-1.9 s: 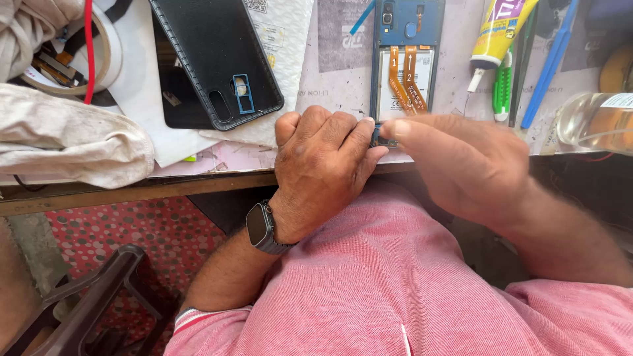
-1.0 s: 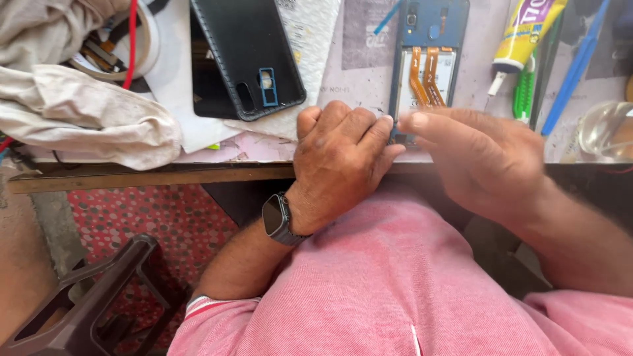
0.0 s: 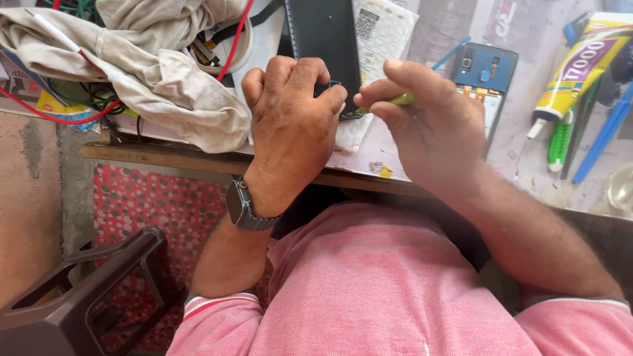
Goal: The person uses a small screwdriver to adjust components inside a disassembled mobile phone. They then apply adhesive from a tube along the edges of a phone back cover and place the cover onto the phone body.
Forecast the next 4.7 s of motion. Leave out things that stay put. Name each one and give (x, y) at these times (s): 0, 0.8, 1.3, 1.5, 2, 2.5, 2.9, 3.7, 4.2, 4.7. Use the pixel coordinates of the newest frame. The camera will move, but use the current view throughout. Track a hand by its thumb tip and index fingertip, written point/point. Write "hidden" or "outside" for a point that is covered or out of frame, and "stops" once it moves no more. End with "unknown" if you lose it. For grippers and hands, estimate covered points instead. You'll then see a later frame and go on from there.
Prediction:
yellow-green precision screwdriver: (398, 101) (500, 115) (571, 140) (582, 149) (591, 197) (584, 193) (571, 188) (550, 206) (538, 207) (536, 205)
blue opened phone body: (482, 89) (482, 89) (482, 89) (482, 89) (482, 89) (482, 89) (482, 89) (482, 89) (481, 125) (482, 124)
left hand: (338, 104)/(341, 98) (400, 133)/(390, 107) (469, 151)/(474, 132) (482, 155)/(487, 147) (491, 178)/(498, 171) (486, 176)/(488, 170) (482, 174)/(485, 171) (443, 188)/(458, 158) (448, 185)/(460, 161) (449, 184)/(459, 162)
right hand: (380, 104)/(398, 73) (494, 120)/(556, 82) (610, 138)/outside (618, 150)/outside (587, 209)/outside (576, 200)/outside (565, 194)/(618, 174) (539, 203)/(582, 190) (519, 201)/(539, 190) (516, 202)/(553, 189)

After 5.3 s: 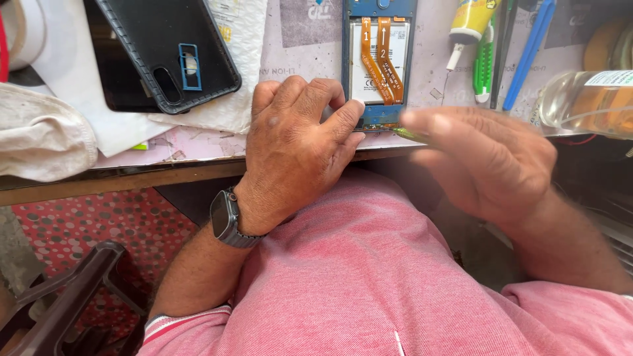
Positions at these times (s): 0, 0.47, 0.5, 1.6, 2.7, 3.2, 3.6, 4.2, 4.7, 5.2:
yellow-green precision screwdriver: (408, 133) (399, 135) (401, 135) hidden (405, 130) (340, 75) (273, 18) outside outside outside
blue opened phone body: (379, 49) (379, 43) (379, 42) (377, 46) (376, 51) (392, 56) (392, 42) stops
left hand: (360, 139)/(359, 109) (356, 134)/(352, 110) (356, 133)/(353, 110) (354, 134)/(353, 106) (363, 134)/(360, 105) (366, 134)/(364, 97) (364, 132)/(359, 100) (243, 134)/(224, 129) (152, 58)/(114, 33) (171, 26)/(141, 7)
right hand: (408, 150)/(429, 123) (403, 140)/(417, 120) (406, 142)/(422, 121) (413, 137)/(421, 107) (416, 139)/(421, 113) (411, 135)/(409, 120) (411, 129)/(407, 117) outside outside outside

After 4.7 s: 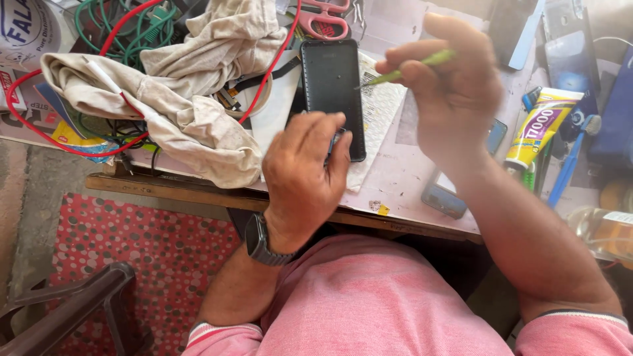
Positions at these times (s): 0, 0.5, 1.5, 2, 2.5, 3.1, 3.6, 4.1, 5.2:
yellow-green precision screwdriver: (410, 68) (371, 61) (316, 50) (410, 48) (493, 161) (547, 170) (580, 200) (577, 200) (560, 196)
left hand: (348, 135)/(342, 118) (341, 116)/(331, 102) (336, 115)/(326, 100) (359, 115)/(353, 100) (471, 150)/(469, 146) (448, 160)/(450, 162) (451, 185)/(453, 185) (449, 187)/(451, 187) (448, 188)/(447, 187)
right hand: (408, 65)/(432, 32) (347, 81)/(344, 66) (327, 48)/(325, 47) (387, 70)/(384, 74) (464, 140)/(458, 144) (519, 177)/(517, 166) (574, 203)/(621, 195) (573, 203)/(616, 194) (556, 199)/(596, 188)

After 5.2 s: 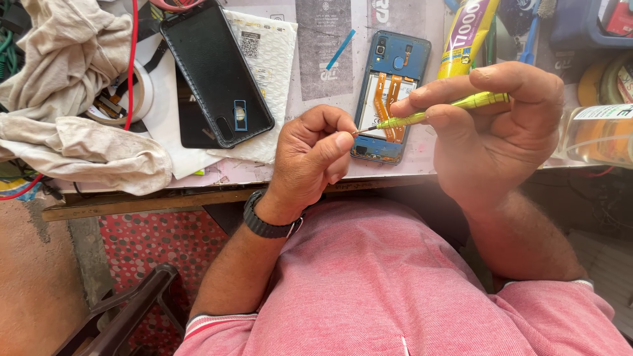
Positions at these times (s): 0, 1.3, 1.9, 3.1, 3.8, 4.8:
yellow-green precision screwdriver: (440, 111) (429, 174) (431, 173) (391, 167) hidden (393, 167)
left hand: (346, 135)/(350, 133) (358, 168)/(357, 154) (359, 169)/(358, 154) (361, 169)/(362, 152) (365, 170)/(368, 143) (364, 169)/(367, 144)
right hand: (436, 116)/(480, 86) (405, 180)/(421, 167) (398, 178)/(416, 163) (383, 177)/(383, 161) (394, 175)/(389, 157) (381, 173)/(384, 154)

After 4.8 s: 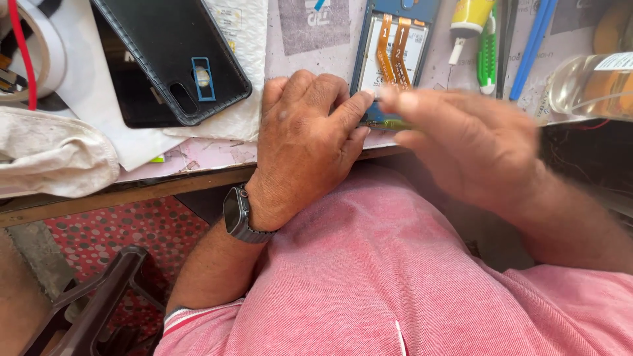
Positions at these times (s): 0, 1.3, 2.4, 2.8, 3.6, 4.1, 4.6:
yellow-green precision screwdriver: (396, 124) hidden outside stops
blue opened phone body: (394, 47) (397, 57) (384, 23) stops
left hand: (366, 128)/(370, 96) (367, 128)/(372, 96) (93, 79)/(52, 38) (166, 65)/(146, 37) (400, 79)/(403, 19) (400, 83)/(396, 37) (432, 100)/(434, 58)
right hand: (394, 133)/(403, 107) (404, 145)/(399, 140) (504, 48)/(511, 50) (333, 60)/(328, 47) (512, 70)/(527, 55) outside (559, 122)/(585, 107)

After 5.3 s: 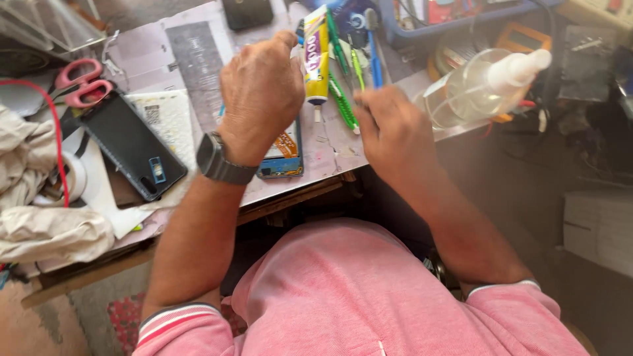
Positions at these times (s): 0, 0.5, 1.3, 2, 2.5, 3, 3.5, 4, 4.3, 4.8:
yellow T7000 adhesive tube: (315, 56) (316, 44) (345, 49) (367, 118) (326, 79) (341, 150) (352, 144) (354, 74) (318, 97) (285, 144)
dark phone back cover: outside outside outside outside outside outside outside outside (221, 159) (155, 197)
left hand: (296, 56)/(293, 34) (97, 182)/(85, 176) (109, 150)/(89, 141) (153, 102)/(120, 90) (128, 158)/(97, 152) outside unknown
right hand: (353, 112)/(359, 99) (315, 69)/(319, 15) (328, 78)/(326, 47) (362, 131)/(356, 103) (314, 115)/(313, 85) (330, 163)/(327, 134) (351, 154)/(351, 120) (346, 84)/(358, 59) (292, 122)/(287, 95) (244, 171)/(248, 143)

